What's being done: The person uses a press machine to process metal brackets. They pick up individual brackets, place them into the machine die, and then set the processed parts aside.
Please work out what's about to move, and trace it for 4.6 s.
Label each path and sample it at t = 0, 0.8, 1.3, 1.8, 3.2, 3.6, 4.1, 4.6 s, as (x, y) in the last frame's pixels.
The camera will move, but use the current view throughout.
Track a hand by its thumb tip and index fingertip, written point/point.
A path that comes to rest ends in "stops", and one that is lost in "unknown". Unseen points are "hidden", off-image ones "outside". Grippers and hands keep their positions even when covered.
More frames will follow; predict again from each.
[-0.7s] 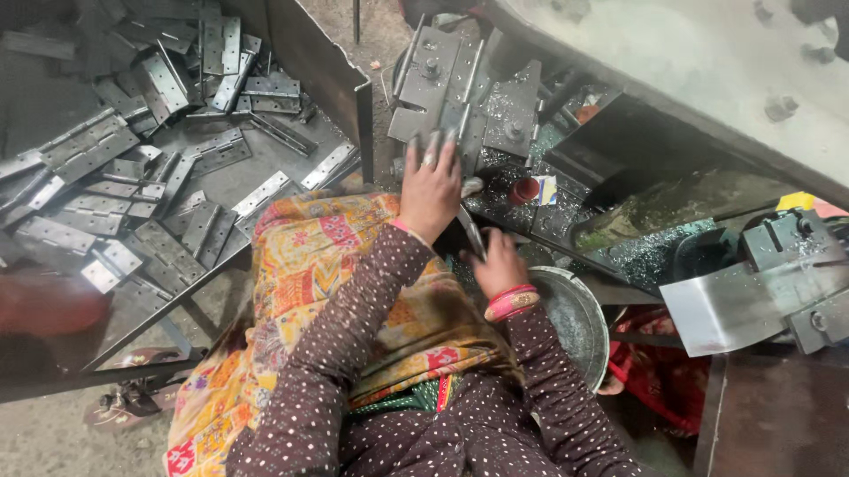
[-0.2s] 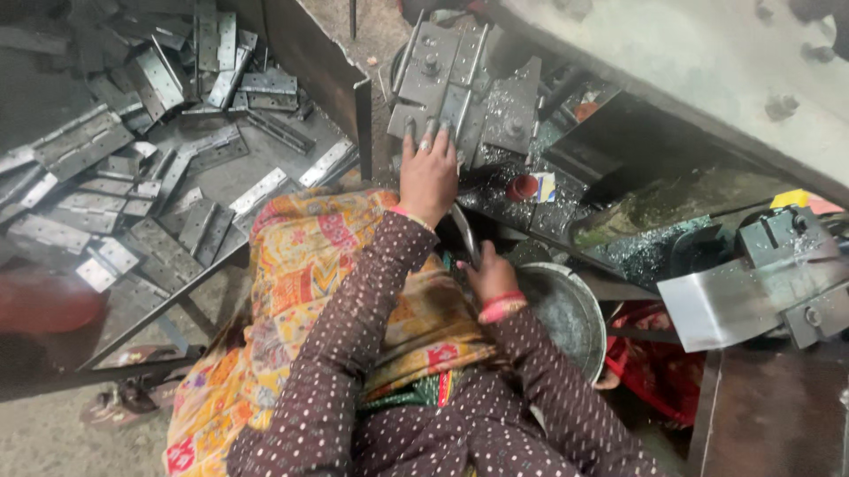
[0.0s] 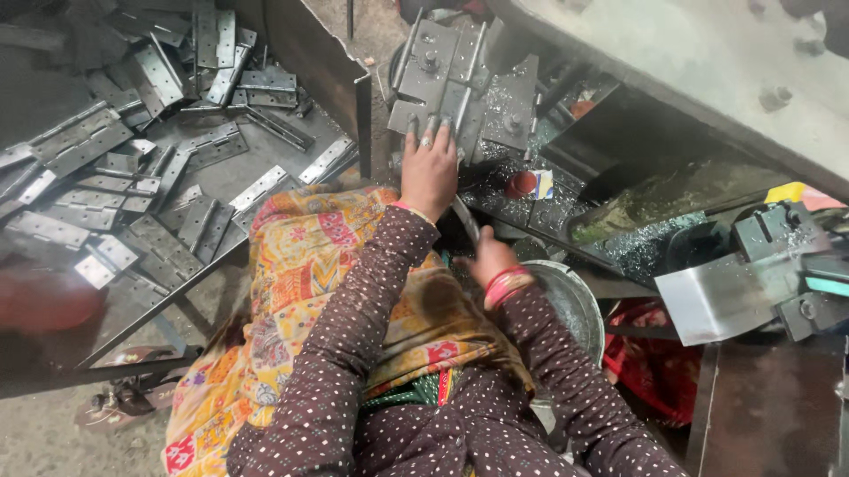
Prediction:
steel hinge bracket: (450, 109) (455, 91) (457, 74) (456, 61) (422, 116) (452, 114) (454, 108) (455, 101)
left hand: (449, 157)/(449, 138) (462, 130)/(456, 113) (462, 122)/(458, 108) (460, 106)/(458, 98) (440, 151)/(422, 129) (453, 148)/(450, 129) (454, 139)/(448, 118) (456, 141)/(451, 126)
right hand: (457, 259)/(485, 238) (457, 259)/(482, 244) (457, 254)/(483, 240) (458, 249)/(486, 234) (479, 218)/(520, 196) (462, 235)/(496, 212) (459, 257)/(488, 241) (459, 261)/(485, 245)

